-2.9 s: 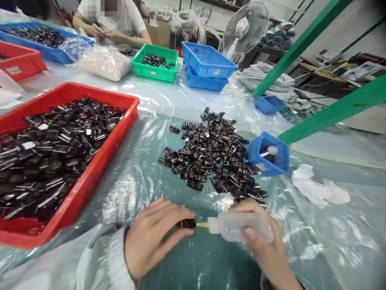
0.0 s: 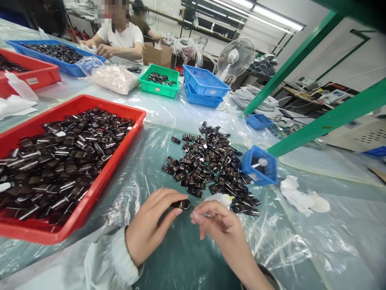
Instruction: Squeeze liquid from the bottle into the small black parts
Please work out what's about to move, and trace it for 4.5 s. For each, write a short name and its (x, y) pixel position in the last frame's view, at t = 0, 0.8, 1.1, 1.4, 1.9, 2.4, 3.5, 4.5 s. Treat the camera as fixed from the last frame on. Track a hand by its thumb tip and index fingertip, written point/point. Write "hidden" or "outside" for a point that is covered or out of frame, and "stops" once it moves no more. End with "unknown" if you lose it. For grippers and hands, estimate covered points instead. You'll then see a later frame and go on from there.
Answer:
translucent squeeze bottle with yellow nozzle: (218, 200) (218, 200) (218, 200) (218, 204) (230, 212) (233, 219) (232, 235) (232, 236)
small black plastic part: hidden hidden hidden hidden hidden (167, 201) (187, 225) (183, 228)
left hand: (178, 209)/(188, 199) (162, 210)/(181, 197) unknown
right hand: (196, 214)/(196, 216) (201, 224)/(202, 225) (233, 215)/(238, 204) (214, 208)/(218, 195) (228, 214)/(229, 196) (230, 217)/(228, 204) (232, 236)/(224, 222) (233, 239)/(225, 224)

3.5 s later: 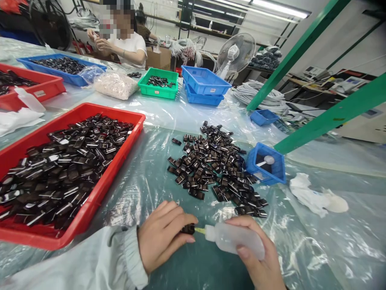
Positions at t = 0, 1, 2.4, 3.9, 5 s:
translucent squeeze bottle with yellow nozzle: (235, 239) (234, 241) (235, 239) (222, 203) (222, 203)
small black plastic part: (188, 229) (184, 232) (188, 234) (167, 199) (177, 228)
left hand: (194, 236)/(198, 222) (191, 235)/(197, 226) (192, 241)/(200, 218) (172, 201)/(178, 195) (175, 237)/(183, 209)
right hand: (235, 240)/(227, 226) (236, 244)/(227, 228) (239, 239)/(226, 228) (182, 204)/(180, 208) (185, 225)/(184, 224)

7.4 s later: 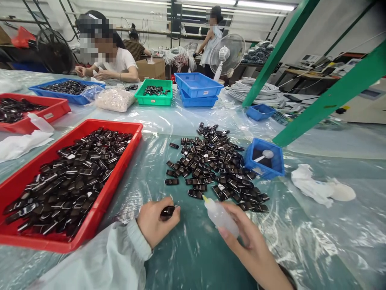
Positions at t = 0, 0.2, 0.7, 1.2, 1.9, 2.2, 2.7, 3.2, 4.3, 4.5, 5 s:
translucent squeeze bottle with yellow nozzle: (222, 218) (225, 221) (233, 229) (232, 228) (231, 226) (232, 227) (227, 223) (227, 222) (231, 219) (228, 207) (206, 197)
small black plastic part: (168, 212) (175, 208) (182, 209) (187, 220) (189, 226) (190, 228) (188, 223) (187, 221) (179, 213) (157, 186) (156, 193)
left hand: (178, 206)/(168, 217) (175, 204)/(179, 211) (177, 212)/(190, 200) (185, 223)/(195, 210) (186, 229)/(196, 216) (186, 230)/(197, 219) (184, 229)/(195, 215) (183, 226)/(194, 213) (175, 215)/(184, 204) (159, 189)/(162, 183) (159, 195)/(163, 186)
right hand: (222, 222)/(217, 206) (227, 223)/(221, 206) (240, 231)/(228, 220) (238, 238)/(226, 220) (238, 229)/(227, 221) (238, 228)/(228, 223) (236, 233)/(226, 220) (236, 228)/(225, 217) (242, 223)/(229, 201) (229, 213)/(226, 196) (196, 220)/(191, 205)

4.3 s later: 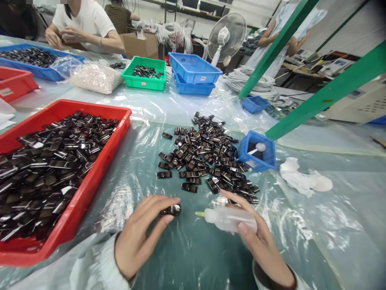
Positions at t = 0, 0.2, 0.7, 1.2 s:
translucent squeeze bottle with yellow nozzle: (231, 219) (226, 204) (204, 195) (204, 195)
small black plastic part: (172, 210) (147, 181) (146, 188) (155, 200)
left hand: (167, 212)/(178, 200) (149, 185)/(152, 177) (149, 191)/(154, 180) (155, 204)/(164, 191)
right hand: (238, 218)/(224, 195) (224, 208)/(220, 189) (189, 216)/(185, 200) (170, 203)/(174, 204)

